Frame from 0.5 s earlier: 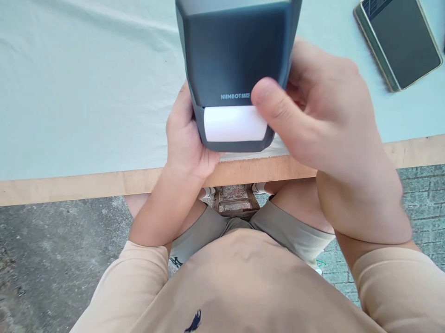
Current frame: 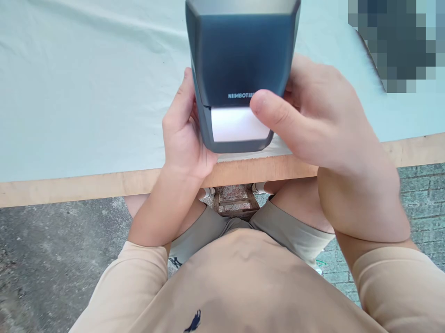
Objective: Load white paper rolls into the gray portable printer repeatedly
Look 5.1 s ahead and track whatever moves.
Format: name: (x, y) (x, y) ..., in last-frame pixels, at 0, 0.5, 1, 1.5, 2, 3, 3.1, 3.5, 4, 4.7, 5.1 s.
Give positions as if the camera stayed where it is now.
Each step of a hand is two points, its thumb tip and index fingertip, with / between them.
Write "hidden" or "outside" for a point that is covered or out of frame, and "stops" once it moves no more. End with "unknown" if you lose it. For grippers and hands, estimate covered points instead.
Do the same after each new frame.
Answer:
gray portable printer: (241, 74) (254, 90) (250, 102) (227, 82) (237, 83) (244, 84) (245, 88) (249, 100) (246, 96) (252, 89) (264, 96)
thick white paper roll with small core: hidden (256, 91) (275, 109) (319, 88) (351, 73) stops
thin white paper roll with wide black core: (301, 126) (301, 126) (301, 126) (301, 126) (301, 126) (339, 97) (329, 89) (273, 75) (253, 90) (253, 88) hidden
left hand: (192, 69)/(225, 69) (215, 79)/(232, 74) (231, 87)/(249, 104) (204, 69)/(218, 62) (210, 64)/(235, 57) (217, 67)/(238, 79) (218, 70)/(237, 85) (235, 83)/(238, 104) (225, 80)/(237, 96) (244, 109)/(245, 95) (251, 123)/(249, 102)
right hand: (246, 102)/(249, 98) (282, 66)/(292, 71) (279, 109)/(282, 113) unknown

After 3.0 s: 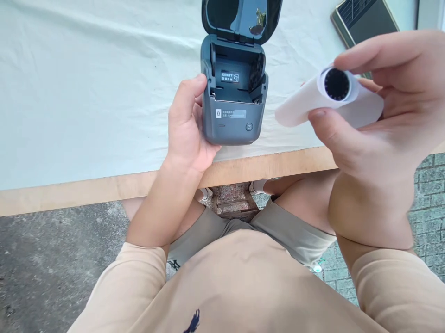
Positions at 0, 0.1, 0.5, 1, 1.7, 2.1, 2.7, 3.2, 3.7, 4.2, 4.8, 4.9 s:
gray portable printer: (234, 86) (235, 90) (240, 101) (237, 98) (242, 91) (253, 97) (242, 104) (238, 97) (243, 100) (240, 98) (213, 85) (216, 85)
thin white paper roll with wide black core: (320, 95) (310, 88) (261, 77) (243, 92) (243, 89) hidden hidden hidden (246, 92) (250, 103) (303, 95) (288, 109)
left hand: (207, 70)/(228, 82) (209, 74)/(227, 87) (225, 86)/(229, 105) (216, 83)/(228, 97) (235, 109)/(235, 97) (242, 123)/(240, 103) (232, 81)/(242, 93) (198, 77)/(219, 86) (207, 79)/(227, 86) (211, 77)/(229, 96) (178, 71)/(204, 73) (180, 69)/(206, 72)
right hand: (310, 110)/(321, 65) (304, 98)/(312, 52) (267, 87)/(239, 36) (279, 91)/(258, 62) (249, 115)/(253, 108) (285, 20)/(267, 20) (239, 100)/(254, 66) (246, 132)/(241, 35) unknown

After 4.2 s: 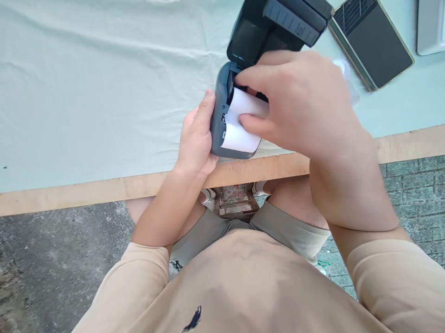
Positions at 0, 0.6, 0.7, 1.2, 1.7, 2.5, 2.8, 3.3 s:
gray portable printer: (236, 104) (211, 92) (214, 92) (215, 91) (229, 100) (218, 98) (223, 98) (244, 99)
thick white paper roll with small core: (342, 72) (342, 72) (342, 72) (326, 80) (279, 80) (210, 95) (217, 95) (245, 101)
thin white paper roll with wide black core: (248, 107) (299, 98) (286, 111) stops
left hand: (209, 85)/(227, 102) (179, 80)/(202, 82) (180, 79)/(204, 80) (186, 76)/(210, 72) (191, 85)/(217, 93) (180, 83)/(207, 93) (219, 102)/(218, 99) (245, 123)/(233, 106)
right hand: (255, 109)/(249, 105) (281, 114)/(288, 99) (277, 122)/(282, 103) (319, 92)/(339, 72) (263, 90)/(250, 65) (244, 114)/(239, 132) (264, 127)/(248, 136) unknown

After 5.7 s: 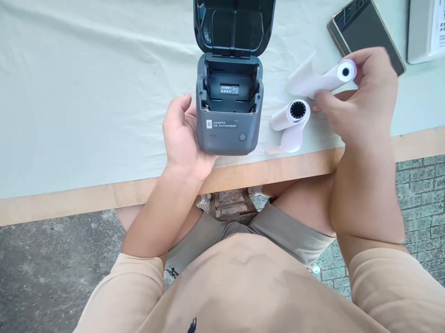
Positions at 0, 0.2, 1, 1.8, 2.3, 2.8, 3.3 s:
gray portable printer: (229, 100) (234, 100) (237, 102) (229, 112) (233, 107) (241, 103) (255, 106)
thin white paper roll with wide black core: (291, 115) (291, 115) (308, 101) (235, 93) (234, 97) (243, 99) (258, 104)
left hand: (193, 89)/(215, 96) (196, 85)/(216, 94) (198, 84)/(227, 95) (220, 93)/(225, 110) (211, 91)/(217, 115) (240, 112)/(235, 108) (244, 121)/(244, 113)

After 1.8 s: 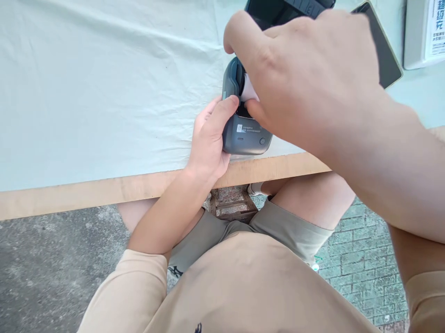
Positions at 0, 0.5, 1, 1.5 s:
gray portable printer: (245, 106) (248, 102) (258, 98) (272, 101)
thin white paper roll with wide black core: (249, 90) (251, 92) (262, 93) (273, 100)
left hand: (238, 88)/(240, 105) (229, 85)/(232, 109) (257, 106)/(251, 103) (260, 116)/(258, 108)
right hand: (259, 98)/(240, 56) (287, 109)/(268, 96) (244, 156)/(253, 152) (352, 27)/(301, 41)

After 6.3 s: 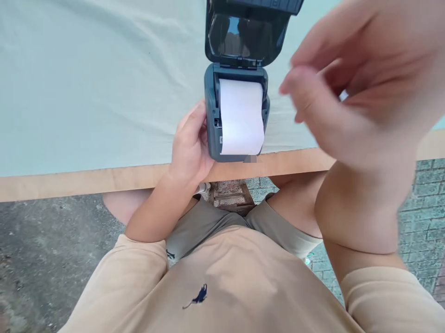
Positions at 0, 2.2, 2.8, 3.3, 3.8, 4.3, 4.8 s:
gray portable printer: (237, 106) (234, 104) (238, 106) (236, 106) (243, 111) (240, 115) (237, 114)
thick white paper roll with small core: hidden (267, 76) (242, 92) (238, 104) (244, 108) hidden hidden
thin white paper roll with wide black core: (241, 100) (301, 107) stops
left hand: (204, 99)/(219, 109) (204, 96)/(220, 102) (208, 98)/(223, 107) (231, 115)/(231, 100) (235, 132)/(233, 107) (230, 124)/(232, 106) (206, 93)/(231, 104)

